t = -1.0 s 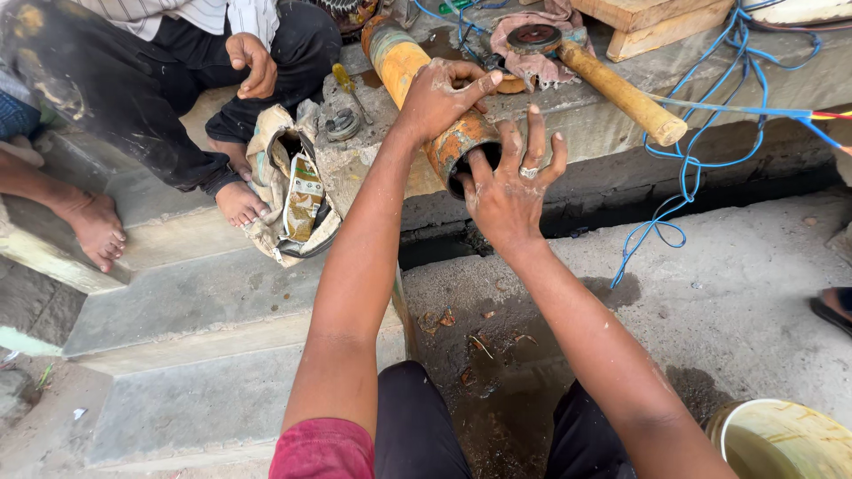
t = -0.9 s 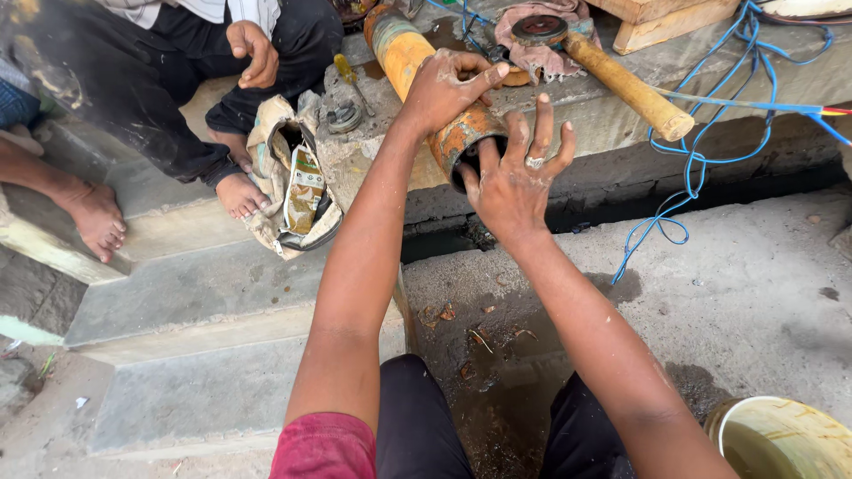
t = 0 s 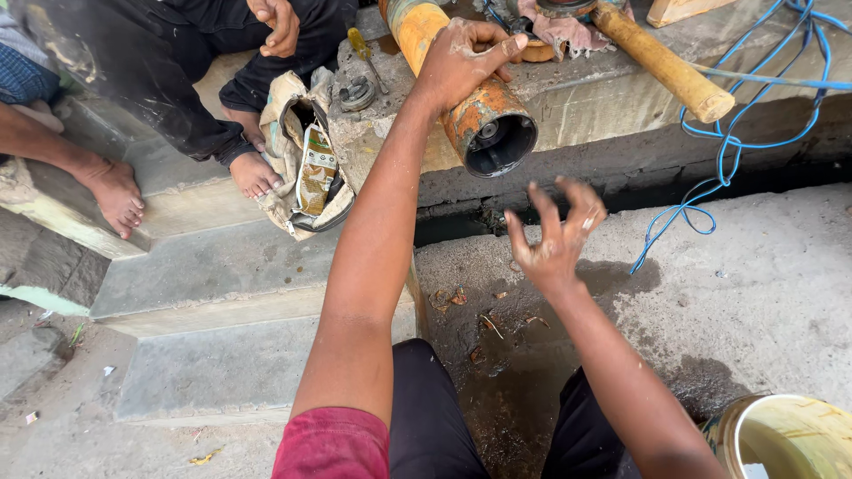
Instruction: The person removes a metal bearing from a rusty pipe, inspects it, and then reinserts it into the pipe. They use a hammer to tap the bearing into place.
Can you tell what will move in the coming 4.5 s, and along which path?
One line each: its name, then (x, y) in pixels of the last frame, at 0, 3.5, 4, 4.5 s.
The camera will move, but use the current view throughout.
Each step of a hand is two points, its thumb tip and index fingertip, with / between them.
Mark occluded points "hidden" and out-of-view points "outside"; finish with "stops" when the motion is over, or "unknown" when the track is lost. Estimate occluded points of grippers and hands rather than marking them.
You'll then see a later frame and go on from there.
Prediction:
rusty orange metal pipe: (459, 80) hidden hidden (466, 101)
right hand: (507, 213)/(532, 186) (500, 371)/(499, 340) stops

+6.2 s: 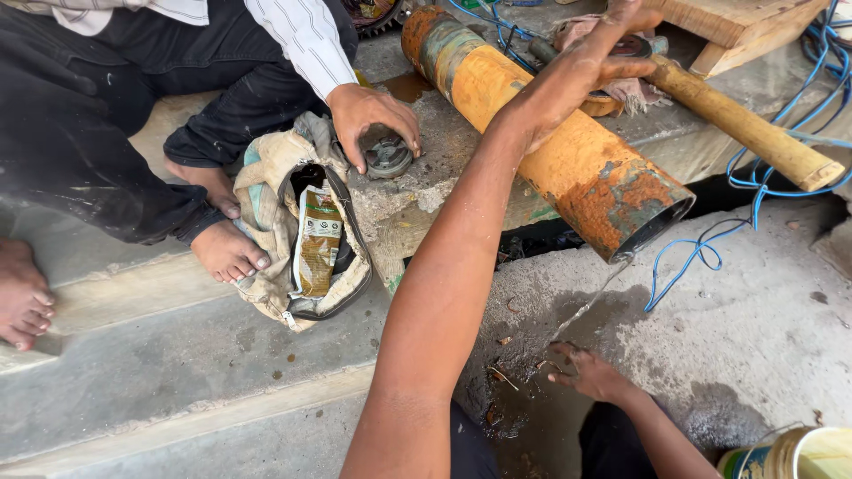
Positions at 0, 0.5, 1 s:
rusty orange metal pipe: (549, 130) (523, 141) (497, 152)
left hand: (621, 27)/(648, 11) (559, 36)/(571, 43) (491, 47)/(492, 73)
right hand: (544, 375)/(545, 346) (508, 393)/(505, 359) (521, 407)/(518, 374)

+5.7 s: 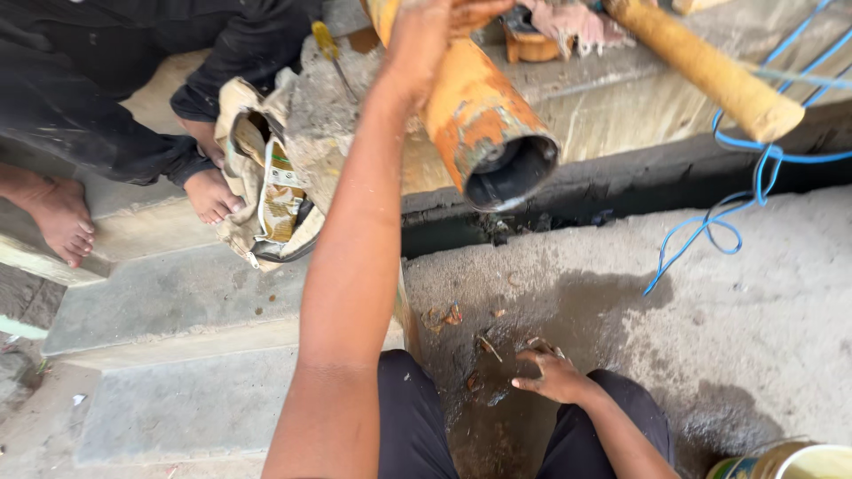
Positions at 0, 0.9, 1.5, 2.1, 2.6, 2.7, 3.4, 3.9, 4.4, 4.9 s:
left hand: outside outside/(536, 3) outside/(532, 6) outside/(525, 12) outside/(526, 6) outside/(524, 9) outside/(521, 10) stops
right hand: (510, 383)/(516, 354) (520, 303)/(552, 264) (515, 258)/(526, 218) (481, 287)/(491, 234) (512, 271)/(523, 235) (524, 262)/(537, 230) (555, 263)/(546, 235) (551, 267)/(542, 244) (550, 268)/(539, 243) (534, 257)/(526, 247)

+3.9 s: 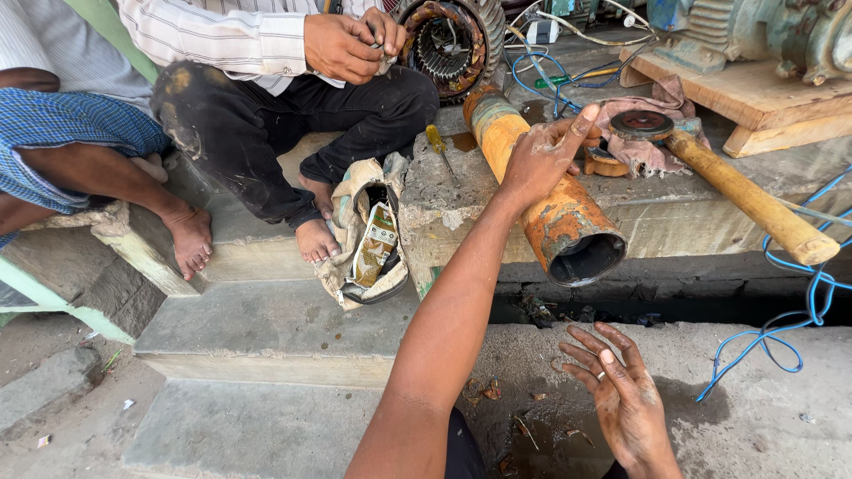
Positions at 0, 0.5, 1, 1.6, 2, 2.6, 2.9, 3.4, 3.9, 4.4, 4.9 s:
right hand: (607, 349)/(598, 328) (606, 349)/(595, 326) (588, 339)/(579, 330) (581, 343)/(568, 337) (582, 339)/(568, 335) (580, 337)/(568, 331) (578, 340)/(566, 334) (578, 345)/(565, 339) (580, 344)/(567, 339) (584, 342)/(570, 337) (586, 340)/(573, 335)

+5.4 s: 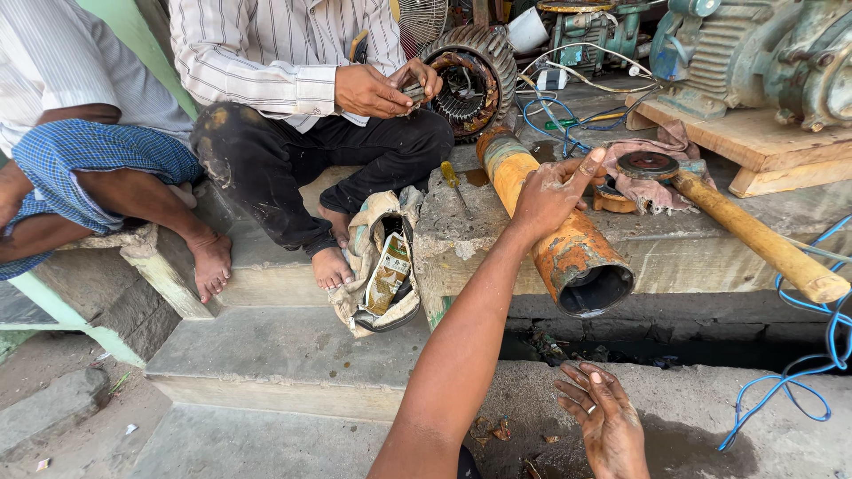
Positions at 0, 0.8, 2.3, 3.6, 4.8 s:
left hand: (603, 155)/(599, 179) (603, 156)/(601, 181) (604, 156)/(602, 179) (589, 161)/(587, 167) (589, 164)/(581, 168)
right hand: (598, 374)/(584, 367) (593, 377)/(582, 369) (534, 408)/(603, 369) (545, 475)/(557, 440) (597, 364)/(626, 349)

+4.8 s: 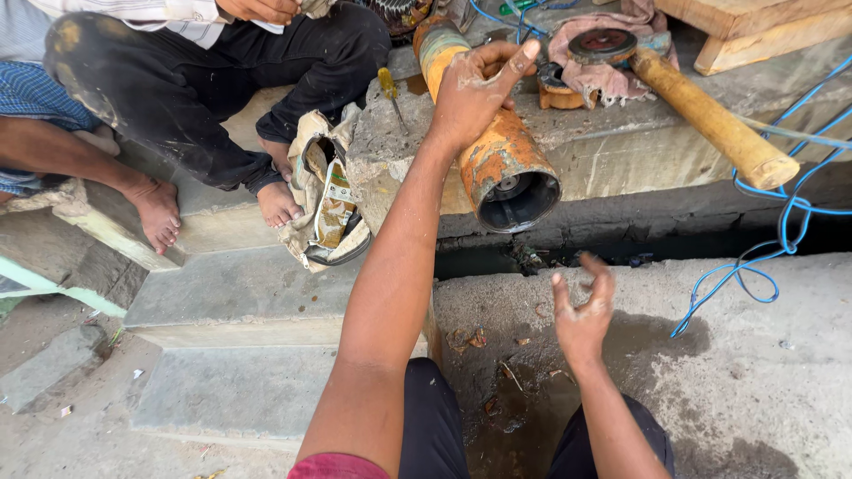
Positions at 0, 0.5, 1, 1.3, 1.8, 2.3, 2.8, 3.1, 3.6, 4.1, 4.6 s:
left hand: (532, 52)/(529, 59) (534, 56)/(533, 59) (540, 58)/(537, 63) (544, 56)/(537, 65) (545, 55)/(534, 63) (544, 53)/(538, 63) (547, 55)/(538, 67) (551, 53)/(543, 63) stops
right hand: (554, 273)/(584, 255) (492, 205)/(528, 187) (493, 203)/(532, 193) (498, 203)/(529, 190) (501, 202)/(524, 191) (509, 227)/(557, 187) (602, 190)/(616, 163) (696, 129)/(728, 85) (704, 122)/(722, 95) (706, 124)/(719, 94) (702, 139)/(707, 98)

